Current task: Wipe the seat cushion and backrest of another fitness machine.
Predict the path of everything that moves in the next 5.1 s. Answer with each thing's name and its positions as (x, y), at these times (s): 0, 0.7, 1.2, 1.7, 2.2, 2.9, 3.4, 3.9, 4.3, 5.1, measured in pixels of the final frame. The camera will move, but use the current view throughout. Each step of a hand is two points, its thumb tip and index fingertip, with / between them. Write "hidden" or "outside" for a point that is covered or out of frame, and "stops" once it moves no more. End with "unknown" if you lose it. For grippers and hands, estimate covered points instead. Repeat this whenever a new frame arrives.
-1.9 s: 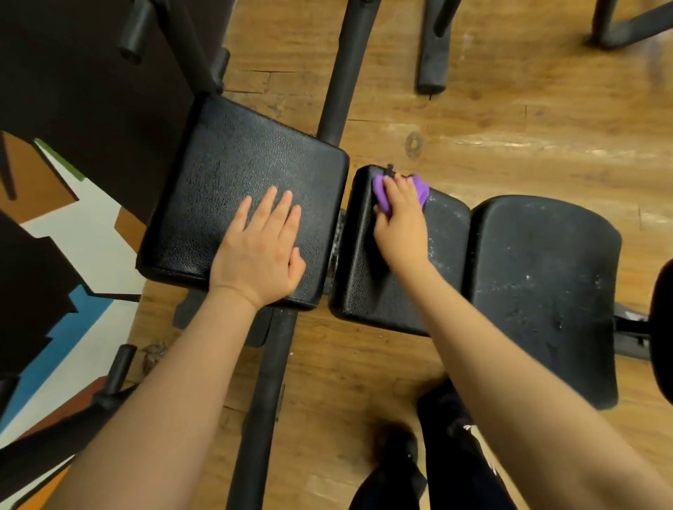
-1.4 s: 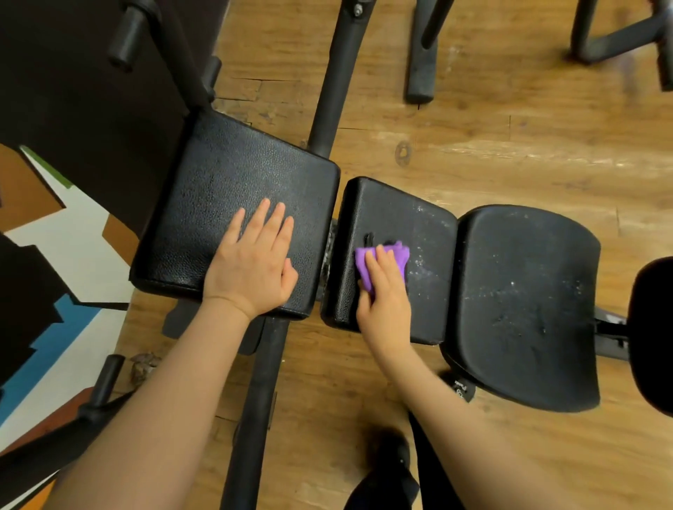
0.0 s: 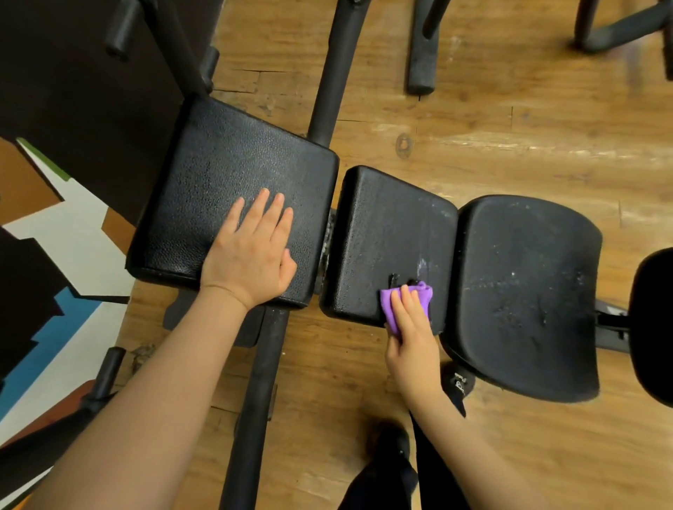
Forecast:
purple cleaning cloth: (406, 305) (431, 194) (430, 308) (456, 216) (378, 182) (373, 222) (390, 255) (442, 276) (357, 280) (351, 275)
right hand: (397, 331)/(394, 290) (421, 208)/(414, 191) (420, 332)/(419, 294) (446, 228)/(449, 204) (357, 196)/(365, 168) (354, 239)/(358, 211) (368, 259)/(376, 235) (420, 285)/(432, 262) (335, 297)/(336, 269) (323, 292)/(331, 263)

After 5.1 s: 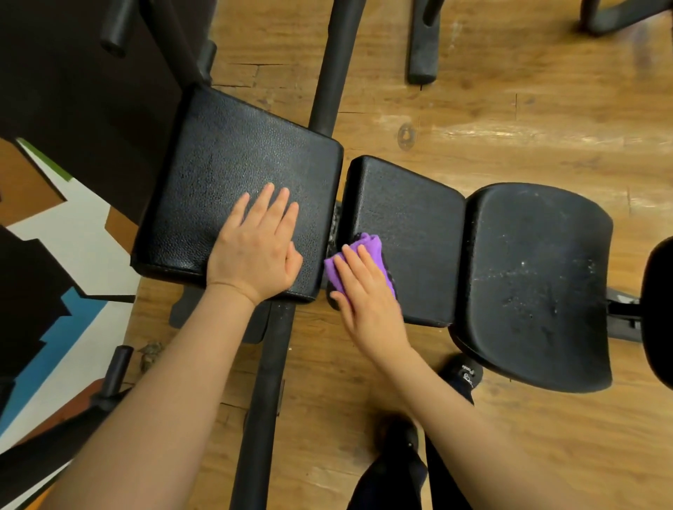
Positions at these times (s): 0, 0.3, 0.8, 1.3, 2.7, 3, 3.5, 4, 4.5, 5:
purple cleaning cloth: (360, 268) (443, 202) (388, 157) (364, 152) (393, 159) (377, 156) (448, 179) (469, 236) (470, 190) (463, 295)
right hand: (332, 287)/(338, 257) (421, 212)/(430, 195) (391, 159)/(382, 159) (345, 151)/(343, 157) (393, 154)/(391, 164) (370, 160)/(368, 152) (445, 182)/(445, 171) (461, 239)/(473, 228) (472, 191)/(465, 189) (460, 299)/(458, 289)

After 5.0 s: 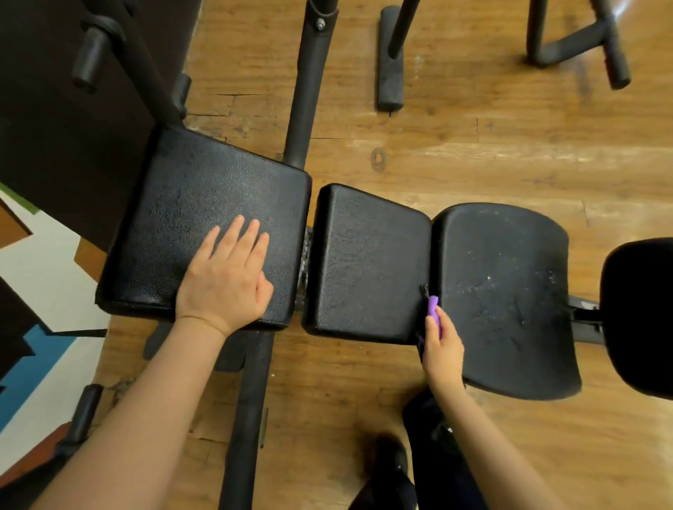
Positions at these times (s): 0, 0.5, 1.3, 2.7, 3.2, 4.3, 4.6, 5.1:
purple cleaning cloth: (433, 311) (429, 292) (326, 306) (376, 329) (334, 322) (413, 328) (332, 304) (387, 242)
left hand: (259, 272)/(252, 241) (258, 274)/(252, 242) (257, 273)/(253, 242) (275, 289)/(273, 258) (272, 293)/(276, 257) stops
right hand: (431, 315)/(429, 306) (430, 301)/(429, 289) (310, 331)/(303, 301) (364, 341)/(361, 313) (323, 331)/(308, 309) (401, 340)/(397, 306) (315, 320)/(314, 283) (371, 244)/(386, 216)

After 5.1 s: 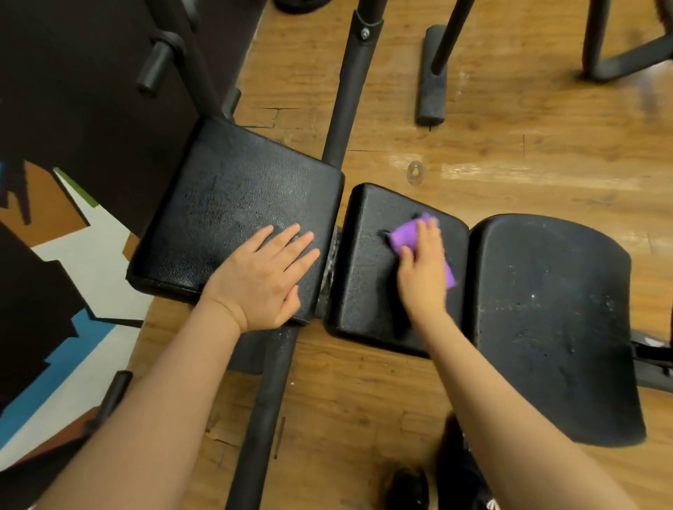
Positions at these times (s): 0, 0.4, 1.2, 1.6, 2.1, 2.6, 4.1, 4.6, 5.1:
purple cleaning cloth: (421, 247) (433, 245) (379, 321) (385, 334) (426, 353) (606, 373) (510, 253) (503, 356) (512, 252)
left hand: (291, 287)/(300, 255) (291, 286)/(300, 257) (290, 287)/(300, 257) (300, 288)/(305, 248) (386, 386)/(371, 326) (600, 413)/(546, 370) (591, 404)/(542, 410) (581, 405)/(536, 409) (587, 404)/(542, 411)
right hand: (403, 248)/(421, 220) (429, 256)/(441, 228) (367, 338)/(361, 300) (384, 344)/(363, 318) (424, 371)/(402, 338) (620, 381)/(588, 338) (538, 251)/(491, 254) (516, 352)/(477, 367) (543, 253)/(497, 265)

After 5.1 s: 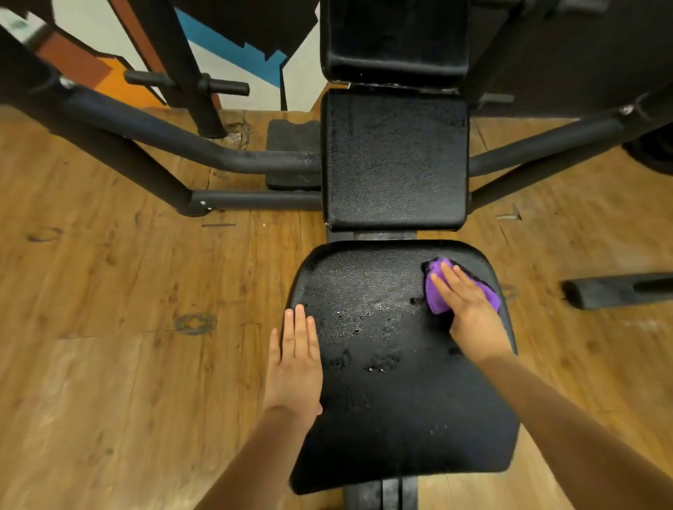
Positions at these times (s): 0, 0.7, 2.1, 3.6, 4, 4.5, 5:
purple cleaning cloth: (453, 288) (335, 278) (412, 300) (443, 300) (477, 283) (347, 309) (447, 281)
left hand: (317, 398)/(299, 315) (313, 400)/(304, 312) (321, 350)/(295, 312) (318, 357)/(285, 322) (316, 356)/(283, 321) (307, 357)/(278, 323) (319, 358)/(287, 323)
right hand: (465, 328)/(433, 275) (340, 292)/(313, 256) (395, 309)/(397, 276) (434, 315)/(429, 289) (469, 296)/(477, 267) (342, 323)/(327, 293) (433, 290)/(438, 260)

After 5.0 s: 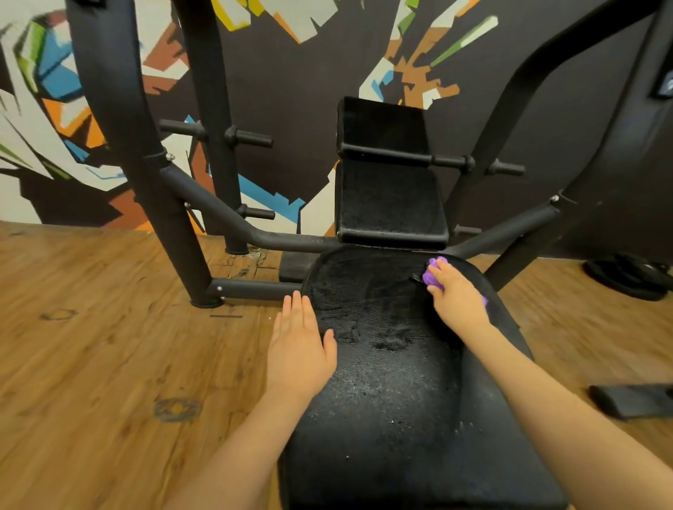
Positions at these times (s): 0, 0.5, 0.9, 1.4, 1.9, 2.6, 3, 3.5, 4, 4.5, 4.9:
purple cleaning cloth: (443, 277) (397, 287) (400, 275) (351, 279) (344, 305) (340, 280) (396, 267) (468, 280) (473, 288) (484, 312) (411, 300)
left hand: (329, 321)/(302, 286) (329, 321)/(301, 286) (325, 321)/(301, 285) (319, 323)/(299, 287) (313, 323)/(291, 289) stops
right hand: (432, 285)/(432, 261) (390, 301)/(381, 274) (386, 278)/(390, 255) (345, 290)/(338, 261) (337, 317)/(324, 288) (340, 289)/(329, 260) (391, 277)/(382, 256) (471, 292)/(462, 271) (476, 298)/(465, 280) (484, 326)/(476, 300) (396, 303)/(390, 280)

